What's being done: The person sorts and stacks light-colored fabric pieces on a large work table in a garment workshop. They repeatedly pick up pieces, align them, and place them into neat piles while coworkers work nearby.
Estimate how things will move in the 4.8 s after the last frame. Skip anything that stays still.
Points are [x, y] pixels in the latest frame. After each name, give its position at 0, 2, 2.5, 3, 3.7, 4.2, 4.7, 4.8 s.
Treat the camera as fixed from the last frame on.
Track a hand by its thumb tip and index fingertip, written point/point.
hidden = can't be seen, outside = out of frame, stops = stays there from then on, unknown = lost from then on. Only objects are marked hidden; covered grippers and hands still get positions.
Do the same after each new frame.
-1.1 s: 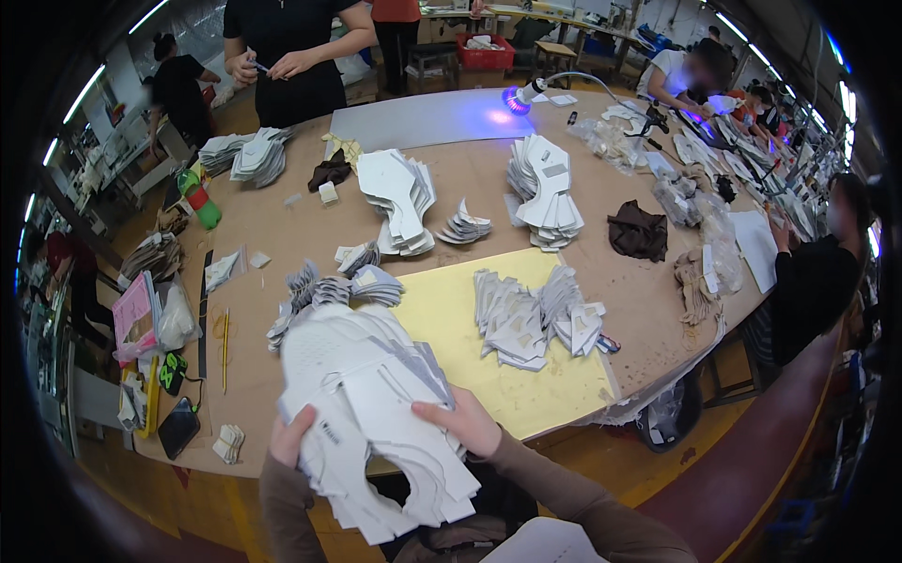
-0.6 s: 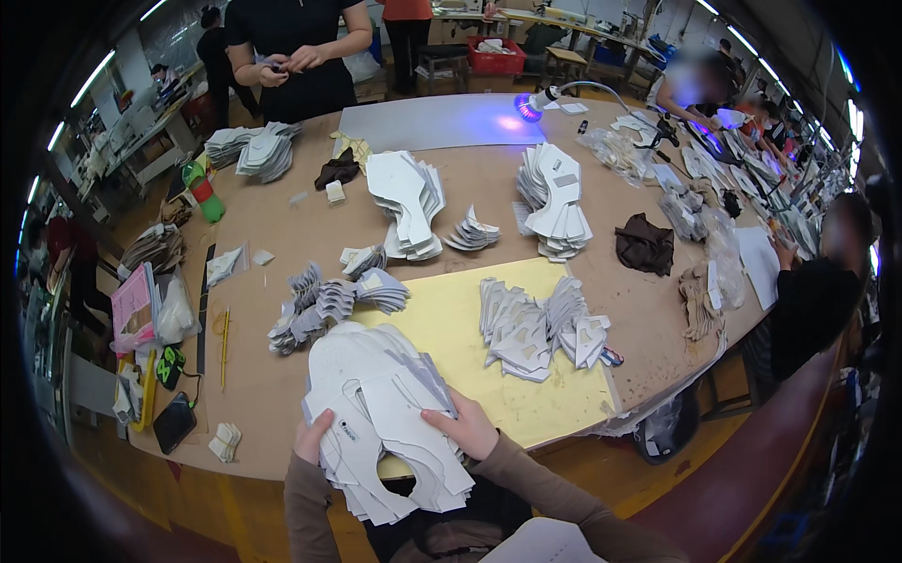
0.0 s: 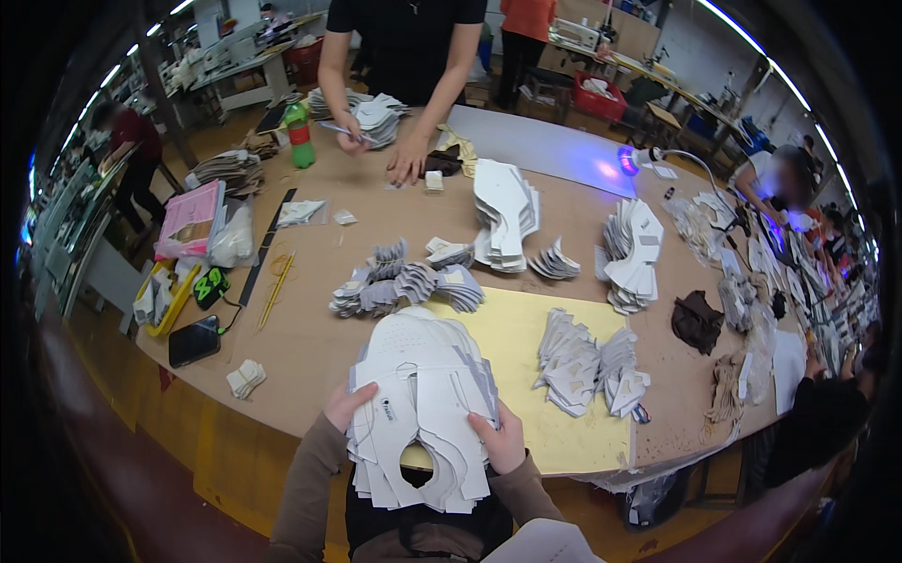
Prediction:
stack of white shoe upper pieces: [420, 401] [439, 454] [438, 406] stops
left hand: [372, 384]/[378, 374] [381, 443]/[360, 378] [398, 396]/[394, 377] [372, 360]/[367, 337] [395, 389]/[386, 365] [405, 401]/[395, 361] [407, 445]/[416, 431] [441, 478]/[458, 475]
right hand: [469, 415]/[473, 397] [480, 454]/[498, 405] [491, 421]/[500, 401] [503, 410]/[507, 398] [511, 412]/[524, 386] [502, 441]/[515, 409] [489, 420]/[516, 386] [484, 420]/[509, 386]

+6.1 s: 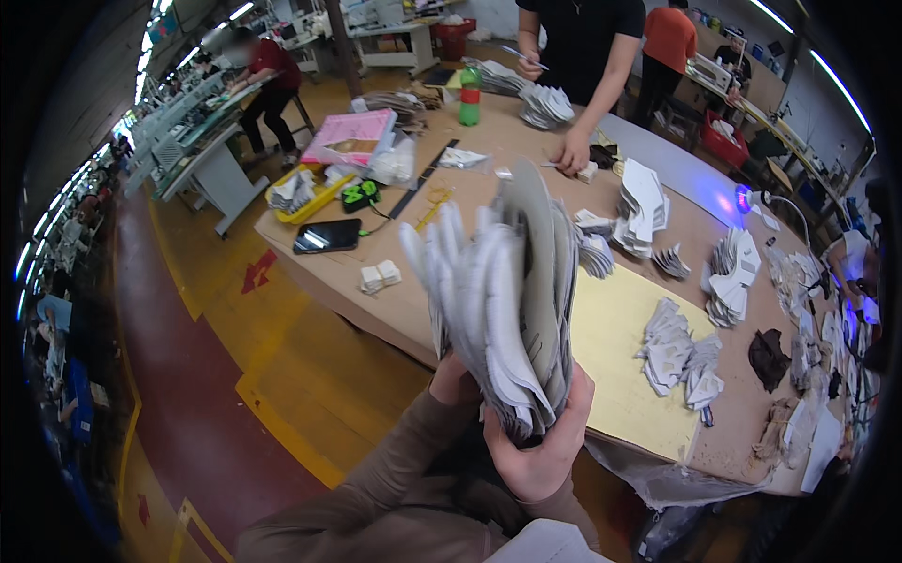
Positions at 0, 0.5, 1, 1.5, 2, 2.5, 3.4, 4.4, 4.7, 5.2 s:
stack of white shoe upper pieces: [533, 303] [489, 318] [502, 312] [504, 302] [532, 297] [538, 299] [563, 293] [590, 334] [592, 327] [606, 305]
stack of white shoe upper pieces: [465, 303] [427, 312] [431, 302] [432, 295] [468, 295] [479, 297] [503, 305] [495, 309] [493, 312] [506, 320]
left hand: [466, 329]/[502, 307] [460, 347]/[487, 340] [440, 330]/[471, 324] [433, 349]/[469, 346] [445, 333]/[485, 334] [461, 292]/[500, 298] [487, 284]/[533, 292] [474, 310]/[485, 305] [466, 314]/[481, 309] [460, 332]/[509, 338]
right hand: [491, 414]/[565, 354] [468, 424]/[507, 365] [530, 366]/[550, 323] [500, 366]/[539, 311] [518, 372]/[571, 309] [546, 368]/[555, 335] [571, 351]/[594, 316] [624, 353]/[651, 329] [623, 343]/[644, 323] [540, 369]/[557, 320]

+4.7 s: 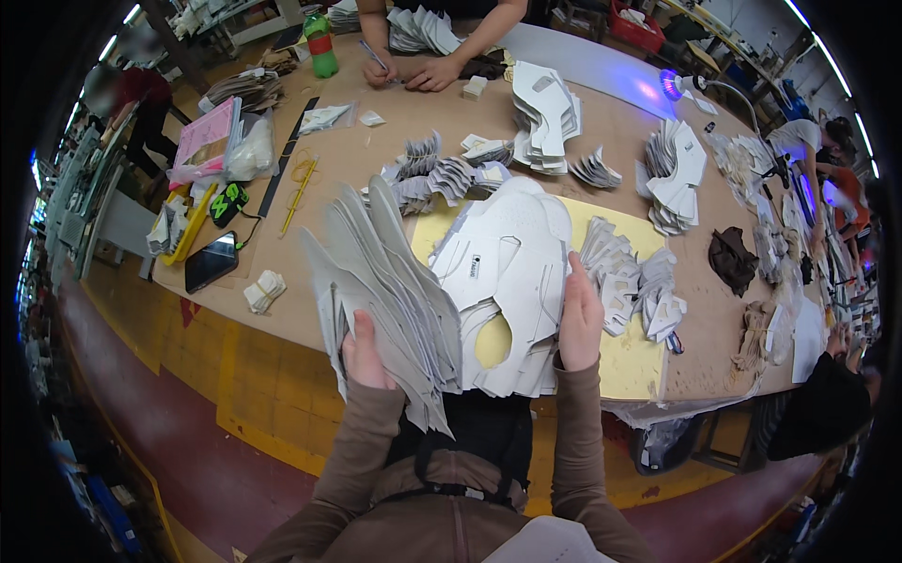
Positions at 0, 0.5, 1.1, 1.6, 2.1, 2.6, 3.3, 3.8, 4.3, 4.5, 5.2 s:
stack of white shoe upper pieces: [388, 296] [391, 318] [317, 320] [273, 352] [288, 366] [299, 343] [318, 290] [295, 295] [296, 300] [357, 291] [300, 284]
left hand: [355, 312]/[376, 293] [352, 339]/[414, 320] [260, 406]/[311, 303] [235, 410]/[270, 286] [257, 444]/[252, 289] [264, 407]/[280, 268] [361, 330]/[331, 246] [352, 350]/[335, 250] [370, 408]/[364, 273] [418, 393]/[424, 280] [341, 316]/[338, 254]
right hand: [554, 286]/[575, 255] [439, 381]/[440, 321] [389, 391]/[382, 334] [339, 427]/[313, 369] [344, 410]/[358, 315] [351, 381]/[395, 275] [381, 336]/[404, 232] [348, 338]/[367, 209] [330, 377]/[366, 204] [367, 357]/[448, 183] [370, 306]/[367, 235]

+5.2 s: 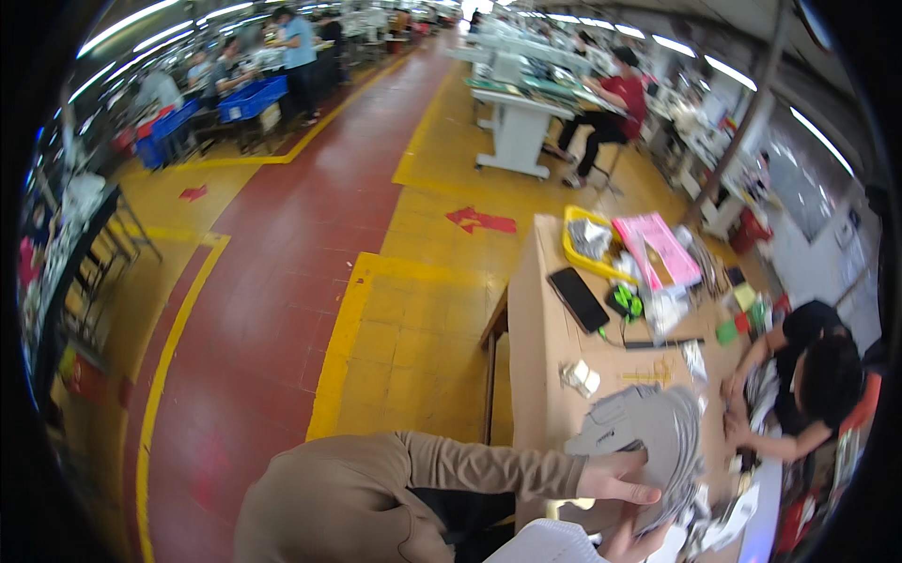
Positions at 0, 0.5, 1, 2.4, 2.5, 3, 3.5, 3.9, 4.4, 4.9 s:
stack of white shoe upper pieces: [641, 448] [631, 441] [606, 437] [604, 446] [606, 449] [609, 456] [616, 458] [613, 455] [627, 452] [614, 468]
left hand: [651, 501]/[671, 475] [625, 476]/[641, 453] [624, 444]/[635, 420] [629, 412]/[640, 413] [627, 416]/[638, 411] [623, 426]/[634, 415] [629, 431]/[641, 429] [625, 432]/[638, 423] [633, 449]/[639, 435] [563, 412]/[609, 404]
right hand: [636, 502]/[676, 481] [603, 497]/[652, 476] [602, 515]/[640, 488] [598, 503]/[627, 487] [603, 501]/[632, 486] [618, 507]/[639, 487] [614, 504]/[639, 483] [606, 498]/[638, 484] [598, 495]/[647, 481] [613, 520]/[631, 498]

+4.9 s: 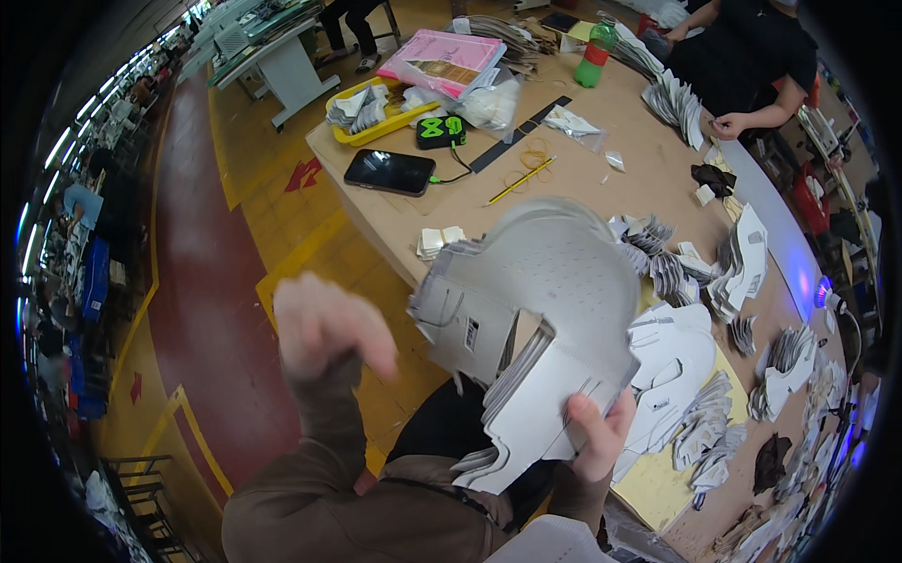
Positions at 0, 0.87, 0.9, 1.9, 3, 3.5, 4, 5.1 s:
stack of white shoe upper pieces: [668, 369] [668, 369] [668, 369] [668, 369] [668, 369] [668, 369] [668, 369] [642, 379]
stack of white shoe upper pieces: [536, 324] [494, 304] [494, 305] [496, 307] [495, 294] [495, 294] [507, 302] [506, 290]
bundle of small gray-white fabric pieces: [358, 108] [354, 112] [355, 115] [518, 277] [514, 303] [515, 333] [598, 342] [664, 347]
left hand: [358, 357]/[401, 306] [363, 117]/[338, 107] [359, 114]/[331, 110] [504, 278]/[507, 258] [515, 321]/[534, 247] [435, 269]/[421, 239] [461, 308]/[445, 277] [602, 383]/[604, 325]
right hand: [573, 393]/[585, 343] [561, 317]/[585, 296] [561, 319]/[587, 297] [580, 320]/[589, 302] [532, 348]/[569, 308] [524, 333]/[531, 307] [646, 316]/[620, 297] [675, 373]/[696, 361]

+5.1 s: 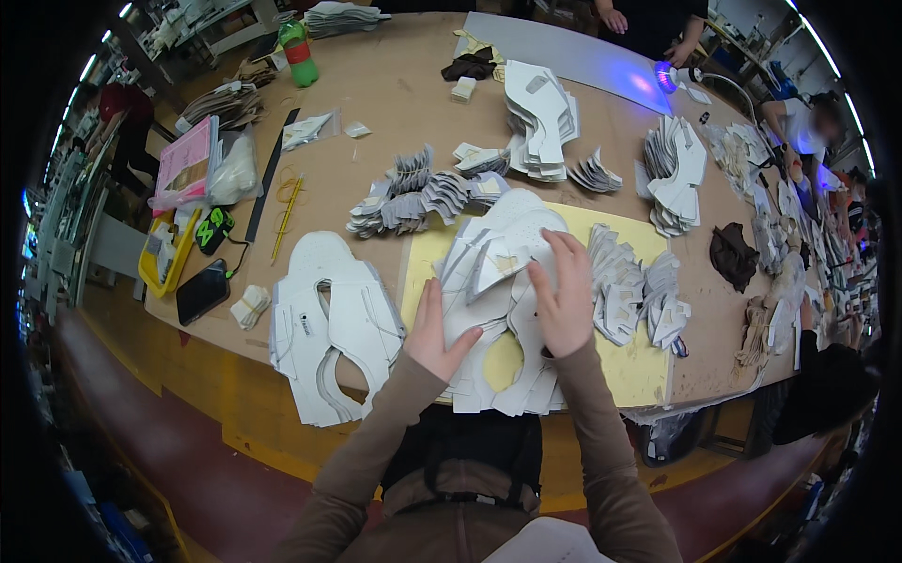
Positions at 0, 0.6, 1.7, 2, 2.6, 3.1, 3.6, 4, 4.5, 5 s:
stack of white shoe upper pieces: [500, 303] [507, 330] [498, 330] [508, 331] [583, 256] [491, 234] [462, 261] [466, 282] [455, 280] [445, 293]
bundle of small gray-white fabric pieces: [505, 256] [495, 337] [625, 356] [681, 406] [681, 406] [681, 406] [681, 406] [681, 406] hidden hidden
left hand: [473, 330]/[435, 280] [443, 339]/[425, 308] [457, 300]/[435, 289] [482, 318]/[460, 298] [450, 306]/[432, 287] [444, 266]/[523, 212] [455, 294]/[494, 178] [482, 331]/[492, 196] [300, 185]/[475, 155] [341, 159]/[488, 183]
right hand: [532, 271]/[548, 244] [555, 355]/[577, 320] [624, 373]/[641, 338] [632, 380]/[673, 345] [594, 336]/[615, 287] [564, 317]/[613, 237] [509, 337]/[682, 204] [478, 370]/[573, 153] [586, 336]/[633, 218] [528, 345]/[545, 275]

